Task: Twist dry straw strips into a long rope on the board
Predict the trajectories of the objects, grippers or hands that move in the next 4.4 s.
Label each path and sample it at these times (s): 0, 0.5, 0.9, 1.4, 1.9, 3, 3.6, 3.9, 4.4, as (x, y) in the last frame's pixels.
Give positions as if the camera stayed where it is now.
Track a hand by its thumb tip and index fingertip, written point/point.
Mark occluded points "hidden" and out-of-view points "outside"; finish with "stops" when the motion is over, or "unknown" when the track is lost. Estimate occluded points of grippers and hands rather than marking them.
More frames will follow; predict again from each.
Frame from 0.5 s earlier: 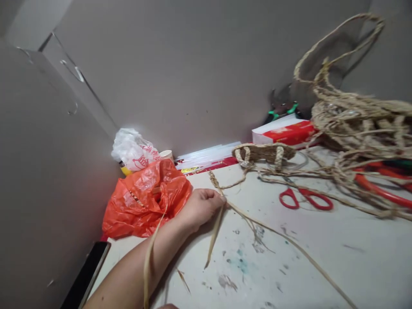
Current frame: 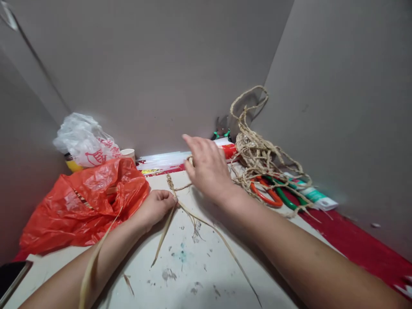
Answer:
woven straw sandal: (190, 161) (195, 152) (180, 158) (180, 160) (168, 176) (166, 180) (184, 162) (186, 161) (188, 166)
partly braided straw strips: (176, 201) (173, 202) (173, 204) (173, 203) (170, 207) (170, 208) (172, 203) stops
left hand: (182, 198)/(175, 207) (177, 200)/(172, 208) (176, 200)/(170, 208) (177, 200)/(171, 209) (177, 203)/(182, 203) (176, 202)/(180, 201) (176, 201)/(173, 209) stops
right hand: (186, 166)/(181, 142) (202, 155)/(198, 147) (187, 153)/(191, 133) (191, 151)/(189, 138) (175, 164)/(177, 155) (166, 191)/(162, 181) (181, 168)/(181, 155) (184, 167)/(183, 155) (188, 166)/(186, 163)

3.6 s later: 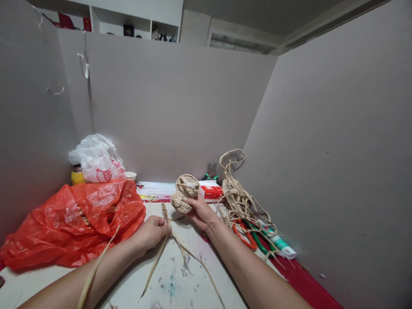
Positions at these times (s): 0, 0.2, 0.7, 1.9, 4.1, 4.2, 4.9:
woven straw sandal: (185, 193) (187, 193) (187, 198) (210, 185) (202, 202) stops
partly braided straw strips: (170, 230) (170, 227) (170, 228) (170, 227) (164, 229) (164, 225) (167, 224)
left hand: (175, 228)/(170, 235) (175, 226)/(168, 234) (174, 226)/(169, 234) (176, 224)/(167, 232) (171, 227)/(166, 231) (170, 224)/(165, 228) (170, 228)/(165, 234)
right hand: (183, 199)/(183, 187) (185, 198)/(185, 188) (187, 198)/(186, 195) (213, 188)/(212, 180) (175, 200)/(173, 199) (167, 210)/(167, 216) (168, 227)/(174, 231)

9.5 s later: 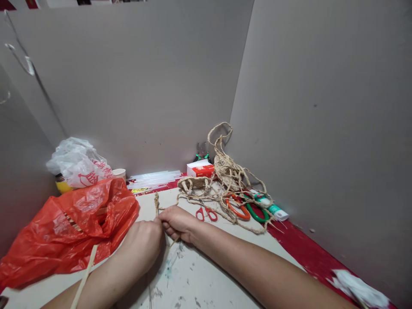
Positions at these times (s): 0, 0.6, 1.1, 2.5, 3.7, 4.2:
left hand: (155, 234)/(158, 233) (156, 201)/(153, 211) (159, 213)/(153, 222) (161, 219)/(153, 222) (161, 249)/(159, 258) (159, 217)/(160, 225)

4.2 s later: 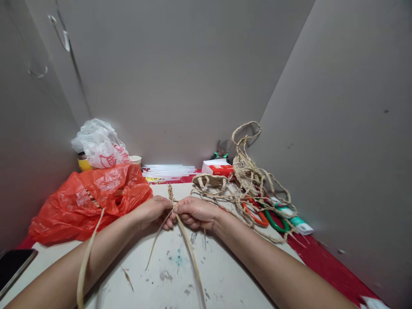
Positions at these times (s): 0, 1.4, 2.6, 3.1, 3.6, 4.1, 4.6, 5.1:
left hand: (174, 206)/(174, 214) (177, 215)/(168, 218) (167, 214)/(165, 222) (180, 248)/(176, 256) (159, 199)/(156, 203) (167, 174)/(167, 176) (157, 219)/(155, 223) (162, 214)/(160, 215)
right hand: (175, 212)/(175, 217) (178, 224)/(179, 232) (175, 215)/(176, 221) (172, 216)/(175, 219) (174, 214)/(175, 218) stops

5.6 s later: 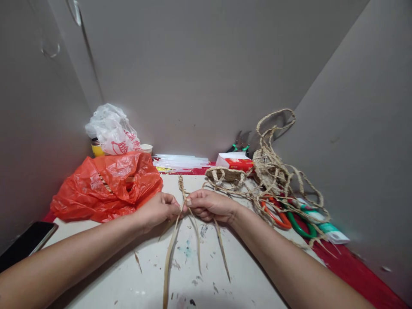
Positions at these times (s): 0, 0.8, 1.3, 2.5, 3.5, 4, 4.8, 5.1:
left hand: (184, 212)/(180, 212) (185, 210)/(182, 203) (187, 203)/(182, 208) (184, 202)/(176, 205) (182, 201)/(178, 205) (181, 202)/(175, 208) stops
right hand: (186, 204)/(187, 210) (183, 203)/(193, 208) (184, 203)/(193, 205) (182, 201)/(191, 205) (181, 204)/(188, 205) (184, 206)/(189, 213) (180, 223)/(192, 235) (177, 194)/(181, 207)

